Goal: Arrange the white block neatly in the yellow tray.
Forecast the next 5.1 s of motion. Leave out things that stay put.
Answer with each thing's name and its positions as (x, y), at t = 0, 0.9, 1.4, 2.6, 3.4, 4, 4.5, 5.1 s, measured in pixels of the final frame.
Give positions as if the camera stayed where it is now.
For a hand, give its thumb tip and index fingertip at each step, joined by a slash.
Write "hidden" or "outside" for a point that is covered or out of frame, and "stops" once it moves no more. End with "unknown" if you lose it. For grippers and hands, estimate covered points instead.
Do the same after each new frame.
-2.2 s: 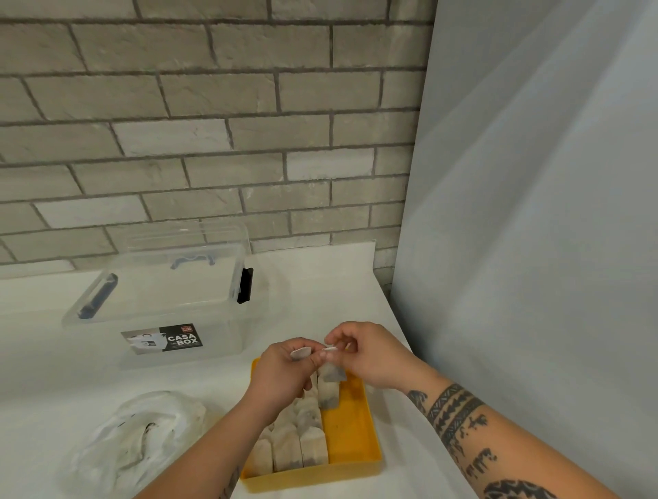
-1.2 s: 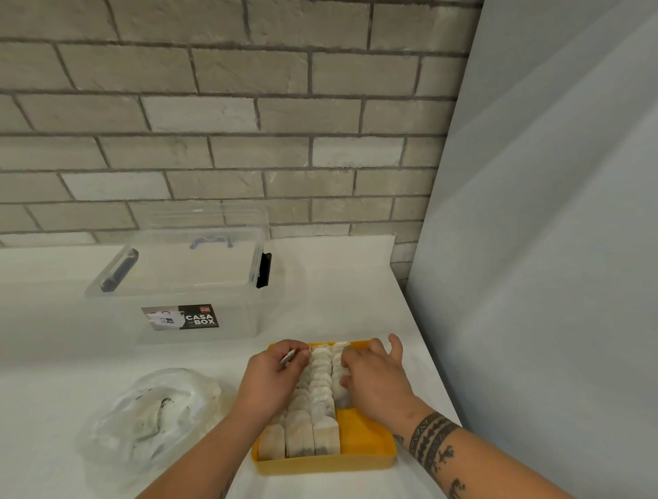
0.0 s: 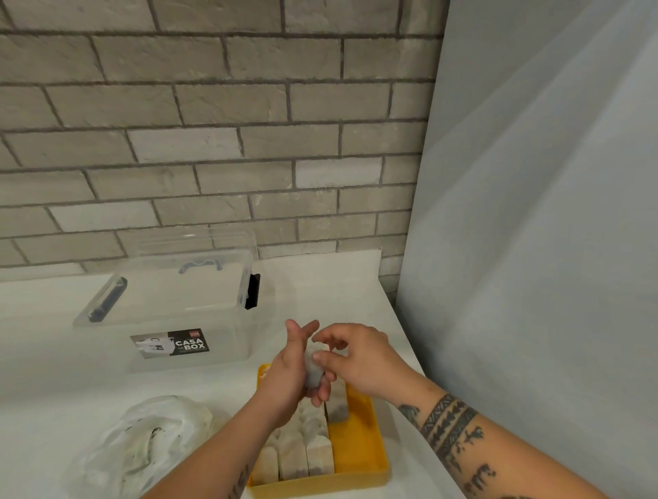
clear plastic bag: (142, 453) (142, 453) (142, 453) (142, 453) (142, 453) (132, 466) (140, 475) (115, 484)
white tea bag: (314, 367) (340, 411) (337, 417) hidden hidden (331, 411) stops
left hand: (293, 322)/(323, 321) (280, 387)/(291, 378) (282, 399)/(289, 387) (274, 387)/(270, 358) (179, 404)/(191, 392) (139, 484)/(146, 468) (166, 486)/(142, 497) (76, 453)/(81, 443)
right hand: (313, 345)/(313, 339) (341, 394)/(338, 402) (339, 392)/(338, 374) (339, 407)/(334, 380) (259, 415)/(266, 390) (177, 467)/(185, 438) (183, 472)/(193, 437) (151, 431)/(154, 406)

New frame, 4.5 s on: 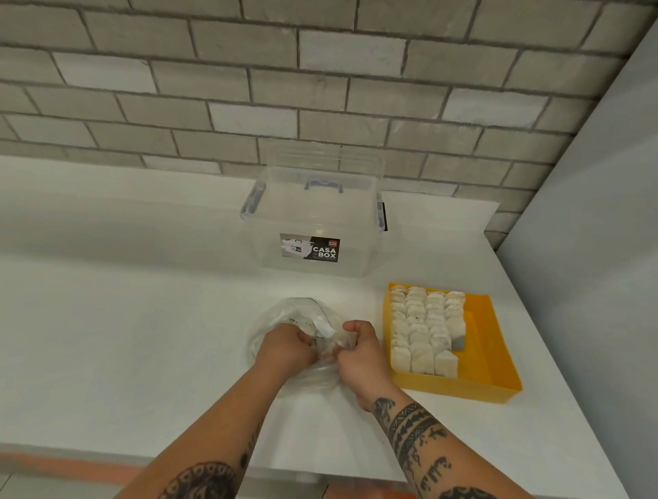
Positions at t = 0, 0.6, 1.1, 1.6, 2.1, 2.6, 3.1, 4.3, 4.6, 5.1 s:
bunch of white tea bags: hidden (263, 314) (243, 335) (246, 322) (258, 320) (262, 340) (262, 330) (363, 285) (397, 283) (438, 269)
left hand: (318, 356)/(307, 357) (255, 313)/(262, 306) (231, 304)/(239, 323) (249, 296)/(260, 303) (259, 290)/(268, 303) (252, 311)/(269, 321) (244, 297)/(268, 310) (360, 275)/(376, 279) (405, 261)/(422, 269) (443, 248)/(447, 251)
right hand: (336, 349)/(343, 325) (320, 310)/(320, 292) (273, 353)/(276, 322) (284, 279)/(279, 280) (284, 306)/(280, 306) (305, 345)/(312, 326) (297, 316)/(299, 304) (361, 280)/(360, 276) (394, 275)/(395, 277) (463, 276)/(461, 256)

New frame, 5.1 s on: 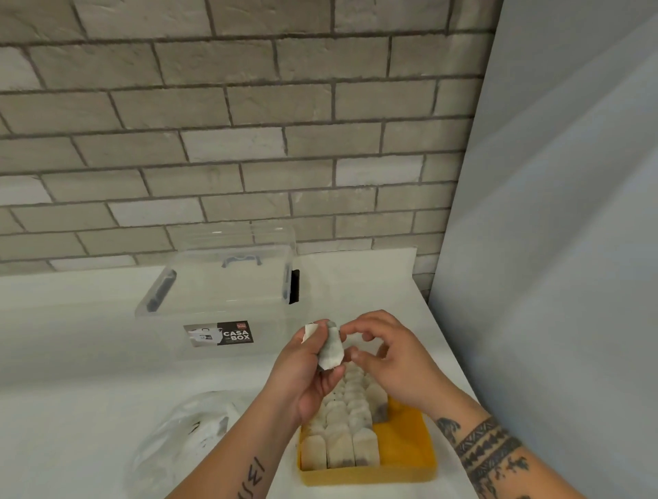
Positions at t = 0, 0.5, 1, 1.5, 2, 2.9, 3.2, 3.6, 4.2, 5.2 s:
bunch of white tea bags: (327, 346) (350, 352) (343, 364) (328, 370) (321, 374) (325, 371) (346, 357) (358, 346) (347, 342) (325, 370)
white tea bag: hidden hidden (372, 358) (382, 389) (377, 411) (379, 414) (382, 413) (382, 413) (382, 413) hidden
white tea bag: hidden hidden hidden hidden hidden hidden hidden hidden (380, 343) (377, 415)
left hand: (328, 323)/(335, 324) (352, 330)/(362, 331) (364, 343)/(362, 347) (348, 359)/(346, 363) (342, 367)/(341, 370) (337, 369)/(344, 360) (351, 348)/(356, 334) (385, 347)/(377, 339) (371, 344)/(364, 331) (344, 369)/(339, 360)
right hand: (348, 351)/(340, 332) (368, 337)/(362, 333) (370, 339)/(371, 341) (381, 377)/(377, 374) (380, 394)/(377, 389) (387, 385)/(380, 365) (383, 345)/(379, 336) (377, 335)/(373, 330) (383, 338)/(383, 323) (382, 406)/(378, 403)

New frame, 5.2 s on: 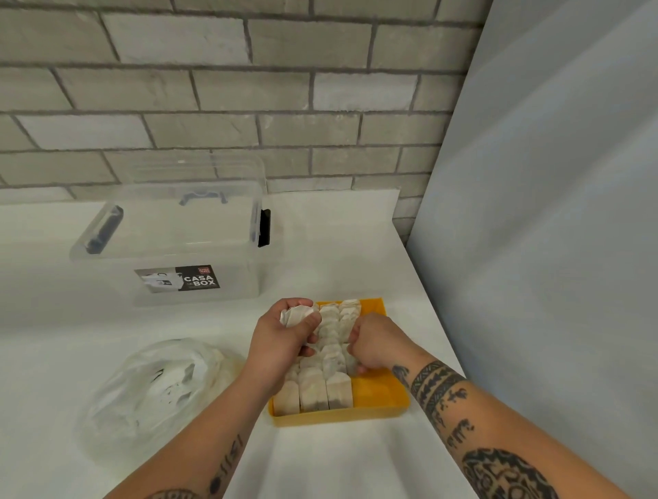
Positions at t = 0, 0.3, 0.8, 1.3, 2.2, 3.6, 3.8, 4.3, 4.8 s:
bunch of white tea bags: (298, 317) (296, 318) (296, 318) (308, 314) (330, 311) (297, 323) (295, 323) (315, 311) (326, 313)
white tea bag: hidden hidden hidden hidden (368, 311) (350, 362) (351, 363) (358, 368) (358, 368)
left hand: (318, 316)/(314, 307) (317, 316)/(312, 308) (317, 317)/(313, 310) (304, 303)/(319, 299) (354, 304)/(354, 306) (317, 317)/(319, 319) (314, 318)/(317, 320) (314, 301)/(324, 295) (352, 304)/(349, 305)
right hand: (357, 351)/(353, 347) (362, 339)/(365, 321) (361, 346)/(355, 345) (365, 324)/(364, 312) (360, 308)/(362, 306) (361, 349)/(354, 349) (360, 352)/(356, 353) (356, 304)/(354, 298) (365, 289)/(361, 296)

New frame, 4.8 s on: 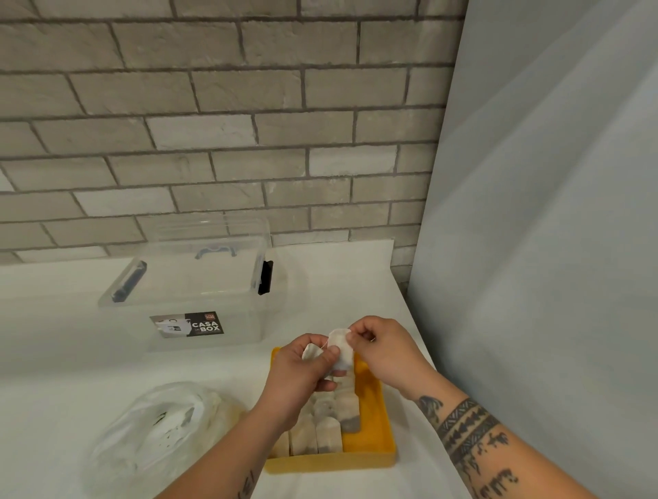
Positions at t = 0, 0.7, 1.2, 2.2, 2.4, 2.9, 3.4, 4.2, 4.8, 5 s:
bunch of white tea bags: (313, 354) (286, 369) (287, 372) (309, 370) (324, 369) (325, 369) (351, 425) (350, 431) hidden hidden
white tea bag: (341, 348) (351, 412) (347, 427) (349, 428) (349, 428) (349, 428) hidden hidden hidden hidden
left hand: (336, 345)/(334, 347) (302, 357)/(309, 362) (303, 361)/(307, 364) (312, 365)/(313, 349) (336, 366)/(327, 331) (330, 382)/(323, 362) (284, 396)/(287, 378) (277, 400)/(281, 379) (290, 405)/(297, 394) (289, 392)/(298, 381)
right hand: (349, 331)/(345, 338) (360, 393)/(349, 393) (356, 397)/(347, 394) (337, 355)/(329, 352) (324, 353)/(318, 347) (331, 367)/(329, 361) (365, 415)/(352, 406) (364, 418)/(358, 418) (361, 411)/(355, 404) (341, 396)/(344, 388)

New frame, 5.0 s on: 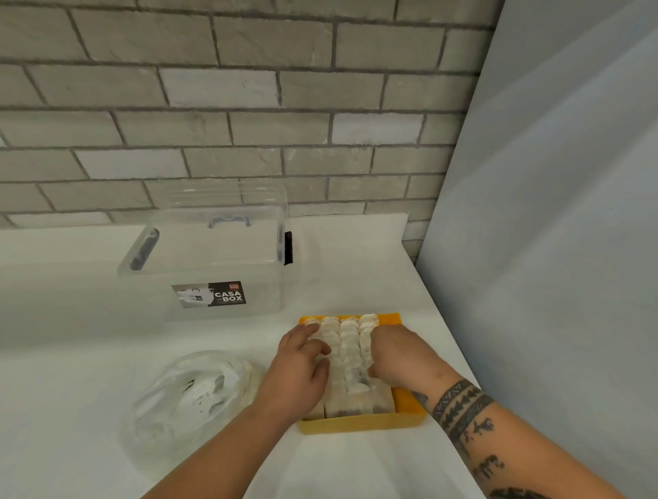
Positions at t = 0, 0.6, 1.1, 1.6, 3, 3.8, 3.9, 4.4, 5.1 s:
clear plastic bag: (190, 409) (207, 414) (193, 412) (192, 409) (189, 414) stops
bunch of white tea bags: hidden hidden hidden (191, 381) (128, 379) (206, 363) (222, 355) (305, 324) (346, 335)
white tea bag: hidden hidden hidden hidden hidden hidden hidden (328, 304) (371, 313)
left hand: (323, 359)/(329, 349) (195, 377)/(194, 386) (209, 401)/(211, 365) (193, 380)/(200, 381) (136, 364)/(147, 346) (219, 351)/(234, 342) (235, 345)/(245, 333) (319, 309)/(318, 303) (359, 318)/(362, 316)
right hand: (374, 363)/(375, 355) (210, 380)/(252, 368) (235, 374)/(235, 362) (237, 373)/(238, 361) (161, 392)/(180, 380) (219, 356)/(222, 310) (241, 335)/(244, 305) (326, 301)/(330, 306) (369, 304)/(369, 305)

